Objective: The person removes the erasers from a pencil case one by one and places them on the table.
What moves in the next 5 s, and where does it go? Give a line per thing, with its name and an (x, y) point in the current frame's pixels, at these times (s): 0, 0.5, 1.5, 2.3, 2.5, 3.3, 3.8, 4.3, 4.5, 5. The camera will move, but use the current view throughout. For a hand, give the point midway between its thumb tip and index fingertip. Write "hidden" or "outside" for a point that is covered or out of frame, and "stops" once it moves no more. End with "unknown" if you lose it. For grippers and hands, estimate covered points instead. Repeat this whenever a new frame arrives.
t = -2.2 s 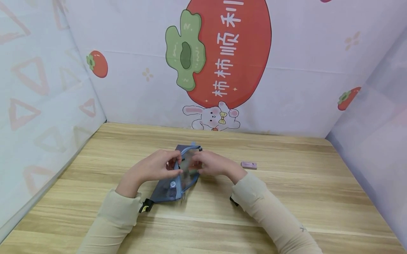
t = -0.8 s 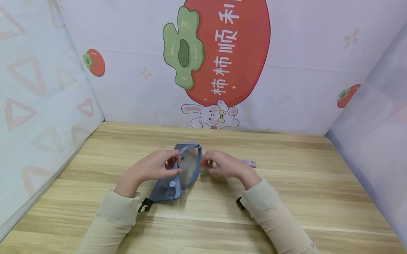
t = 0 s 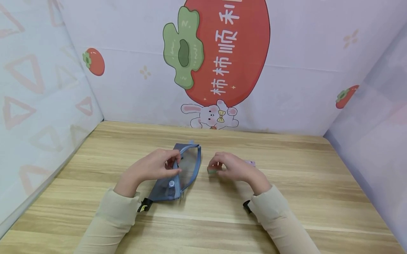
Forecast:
orange and green eraser: (214, 169) (220, 168) (234, 167) (243, 167) (246, 167) (251, 169) (250, 172) (250, 174) stops
right hand: (213, 171) (219, 171) (234, 170) (243, 169) (246, 169) (253, 171) (251, 173) (251, 175) stops

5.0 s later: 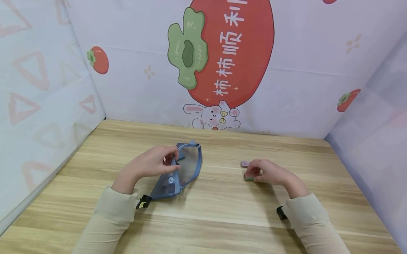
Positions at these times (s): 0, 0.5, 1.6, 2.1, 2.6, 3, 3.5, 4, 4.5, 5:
right hand: (252, 178) (250, 175) (218, 166) (200, 168) (189, 173) (184, 176) (182, 181) (181, 183) (181, 185) (182, 187)

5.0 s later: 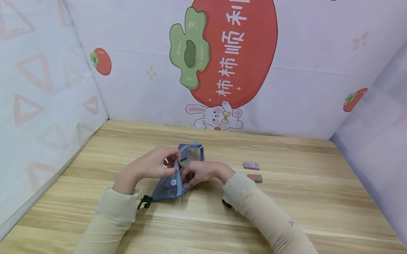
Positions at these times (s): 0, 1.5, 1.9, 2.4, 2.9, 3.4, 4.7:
pink eraser: (184, 184) (187, 181) (188, 180) (190, 179) (195, 178) (199, 176) (215, 172)
right hand: (184, 188) (187, 182) (189, 181) (192, 181) (196, 179) (201, 177) (218, 174)

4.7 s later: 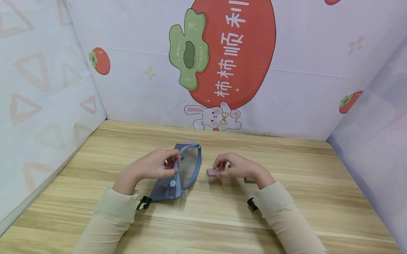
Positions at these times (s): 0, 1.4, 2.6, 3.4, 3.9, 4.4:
pink eraser: (214, 172) (228, 170) (247, 168) (258, 167) (264, 167) (266, 168)
right hand: (216, 174) (231, 173) (250, 171) (262, 170) (268, 169) (269, 170)

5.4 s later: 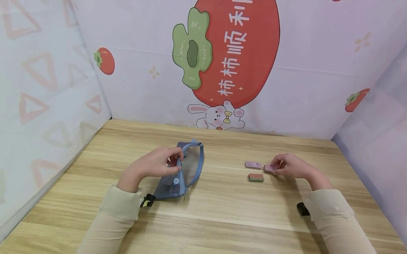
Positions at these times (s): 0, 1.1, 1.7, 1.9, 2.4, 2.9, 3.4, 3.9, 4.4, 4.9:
right hand: (273, 171) (272, 172) (269, 167) (266, 165) (258, 163) (247, 165) (238, 165) (229, 166) (214, 167) (198, 174)

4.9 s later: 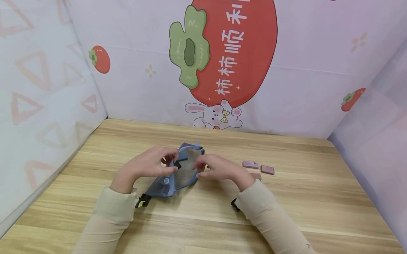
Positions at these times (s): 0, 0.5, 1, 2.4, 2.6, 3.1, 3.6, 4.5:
right hand: (195, 174) (181, 177) (175, 181) (175, 186) (175, 186) (174, 183) (175, 182) (179, 180)

